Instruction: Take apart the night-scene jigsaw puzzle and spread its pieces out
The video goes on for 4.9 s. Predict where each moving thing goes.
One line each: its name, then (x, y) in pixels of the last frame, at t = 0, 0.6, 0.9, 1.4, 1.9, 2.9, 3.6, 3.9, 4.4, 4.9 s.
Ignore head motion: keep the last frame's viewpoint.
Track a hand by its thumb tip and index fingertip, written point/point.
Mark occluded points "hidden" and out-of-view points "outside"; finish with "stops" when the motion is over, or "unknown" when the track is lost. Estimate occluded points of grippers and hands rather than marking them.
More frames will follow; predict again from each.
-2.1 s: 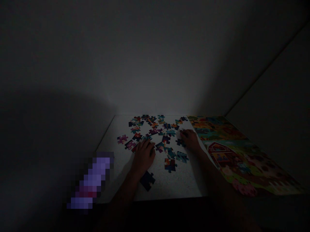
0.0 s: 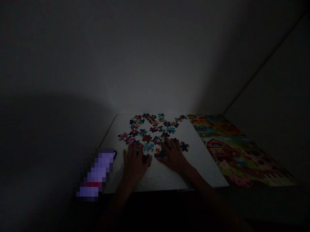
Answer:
dark blue puzzle piece: (146, 159) (145, 150) (145, 149) (144, 150) (127, 152) (127, 152) (127, 152) (127, 152) (123, 156) (125, 151)
navy and orange puzzle piece: (159, 153) (157, 138) (157, 134) (157, 134) (157, 134) hidden hidden hidden hidden hidden
left hand: (149, 157)/(141, 145) (146, 147)/(139, 139) (145, 146)/(139, 138) (144, 141)/(141, 134) (145, 123)/(143, 120) (166, 142)/(160, 134) (181, 160)/(182, 151) (173, 165)/(173, 155) (151, 166)/(150, 155) (148, 156)/(144, 145)
right hand: (157, 159)/(161, 143) (155, 140)/(158, 129) (170, 122)/(174, 118) (174, 125)/(176, 121) (175, 134)/(179, 127) (179, 137)/(180, 132) (186, 159)/(190, 148) (183, 154)/(188, 144) (177, 136)/(183, 129) (167, 134)/(171, 128)

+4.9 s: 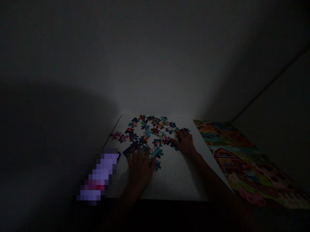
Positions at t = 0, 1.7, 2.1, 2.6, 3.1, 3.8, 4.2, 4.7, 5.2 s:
dark blue puzzle piece: (128, 152) (144, 134) stops
left hand: (152, 160)/(148, 148) (159, 139)/(159, 136) (158, 139)/(158, 136) (156, 139)/(157, 137) (154, 123)/(154, 120) (166, 132)/(166, 128) (158, 142)/(157, 135) (142, 157)/(143, 148) (140, 155)/(137, 149)

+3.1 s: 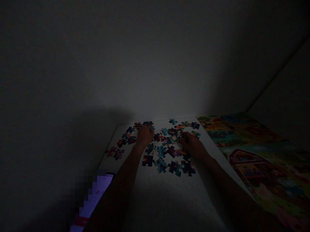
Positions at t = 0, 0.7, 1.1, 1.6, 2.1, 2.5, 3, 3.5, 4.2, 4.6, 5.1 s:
pink puzzle piece: (111, 152) (111, 152) (111, 152) (111, 152) (111, 152) (111, 152) (110, 153) (120, 152) hidden hidden hidden
teal puzzle piece: (161, 166) (161, 166) (161, 166) (161, 166) (161, 166) (161, 166) (161, 166) (161, 166) (161, 166) (153, 200) (130, 196)
left hand: (152, 130)/(151, 126) (166, 139)/(166, 134) (157, 152)/(157, 143) (141, 174)/(142, 162) (138, 173)/(135, 165) (138, 169)/(133, 159) (126, 148)/(118, 145) (137, 150)/(126, 144) (147, 156)/(140, 146) (137, 152)/(132, 144) (139, 140)/(132, 135)
right hand: (181, 139)/(181, 134) (177, 143)/(179, 140) (176, 143)/(179, 139) (177, 143)/(179, 139) (177, 143)/(179, 138) (184, 136)/(184, 133) (191, 135)/(194, 129) (180, 140)/(188, 132) (179, 153)/(182, 142) (167, 189)/(173, 164) (143, 182)/(146, 157)

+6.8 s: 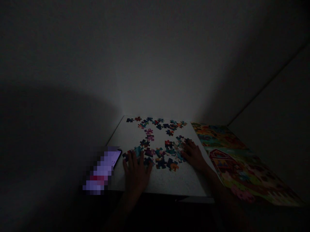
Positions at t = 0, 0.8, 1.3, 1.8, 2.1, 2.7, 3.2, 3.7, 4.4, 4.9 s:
left hand: (149, 163)/(142, 152) (143, 137)/(138, 132) (150, 157)/(147, 147) (145, 149)/(141, 140) (141, 143)/(139, 137) (143, 129)/(137, 125) (144, 123)/(134, 120) (157, 132)/(149, 127) (165, 160)/(162, 149) (151, 149)/(147, 139)
right hand: (181, 151)/(182, 144) (164, 164)/(167, 149) (148, 150)/(152, 137) (170, 131)/(174, 126) (180, 141)/(183, 135) (160, 151)/(161, 140) (161, 143)/(163, 134) (164, 142)/(166, 134) (177, 143)/(177, 137) (176, 158)/(177, 147)

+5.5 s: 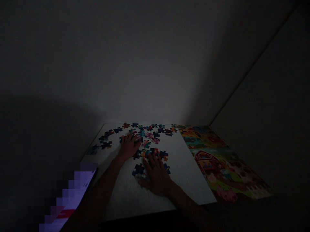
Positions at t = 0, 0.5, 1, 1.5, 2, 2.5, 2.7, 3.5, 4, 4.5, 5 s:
red-brown puzzle piece: hidden hidden hidden (167, 145) (158, 160) (156, 156) (156, 156) (156, 156) (151, 159) (153, 162) (148, 161)
left hand: (139, 143)/(137, 135) (149, 159)/(147, 149) (157, 164)/(155, 152) (141, 163)/(138, 152) (143, 150)/(139, 142) (155, 153)/(152, 144) (159, 156)/(159, 148) (147, 162)/(149, 153) (137, 156)/(135, 146) (135, 147)/(134, 142) (150, 161)/(149, 152)
right hand: (139, 183)/(143, 159) (158, 131)/(157, 126) (165, 136)/(166, 131) (165, 150)/(169, 140) (159, 173)/(158, 158) (164, 140)/(165, 133) (168, 127)/(171, 124) (169, 161)/(173, 149) (152, 155)/(157, 144) (142, 143)/(147, 136) (163, 142)/(162, 137)

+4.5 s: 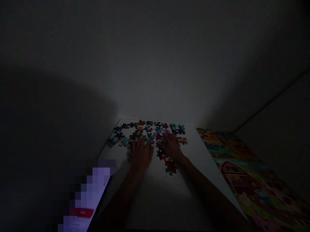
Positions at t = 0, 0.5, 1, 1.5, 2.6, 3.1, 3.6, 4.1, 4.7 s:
red-brown puzzle piece: (171, 167) (166, 166) (168, 159) (168, 159) (168, 159) (168, 159) (168, 159) (170, 159) (180, 161)
orange and purple puzzle piece: (183, 140) (181, 140) (173, 145) (185, 151) (185, 144) (182, 140) stops
left hand: (152, 148)/(151, 142) (168, 166)/(166, 155) (162, 155)/(160, 145) (175, 162)/(172, 149) (157, 156)/(153, 146) (153, 160)/(150, 150) (144, 172)/(139, 162) (150, 176)/(150, 164) (148, 171)/(138, 160)
right hand: (158, 143)/(163, 136) (180, 145)/(179, 139) (174, 151)/(172, 143) (184, 146)/(185, 142) (188, 142)/(186, 148) (185, 147)/(183, 145) (184, 154)/(181, 150) (174, 162)/(170, 156) (184, 161)/(177, 155)

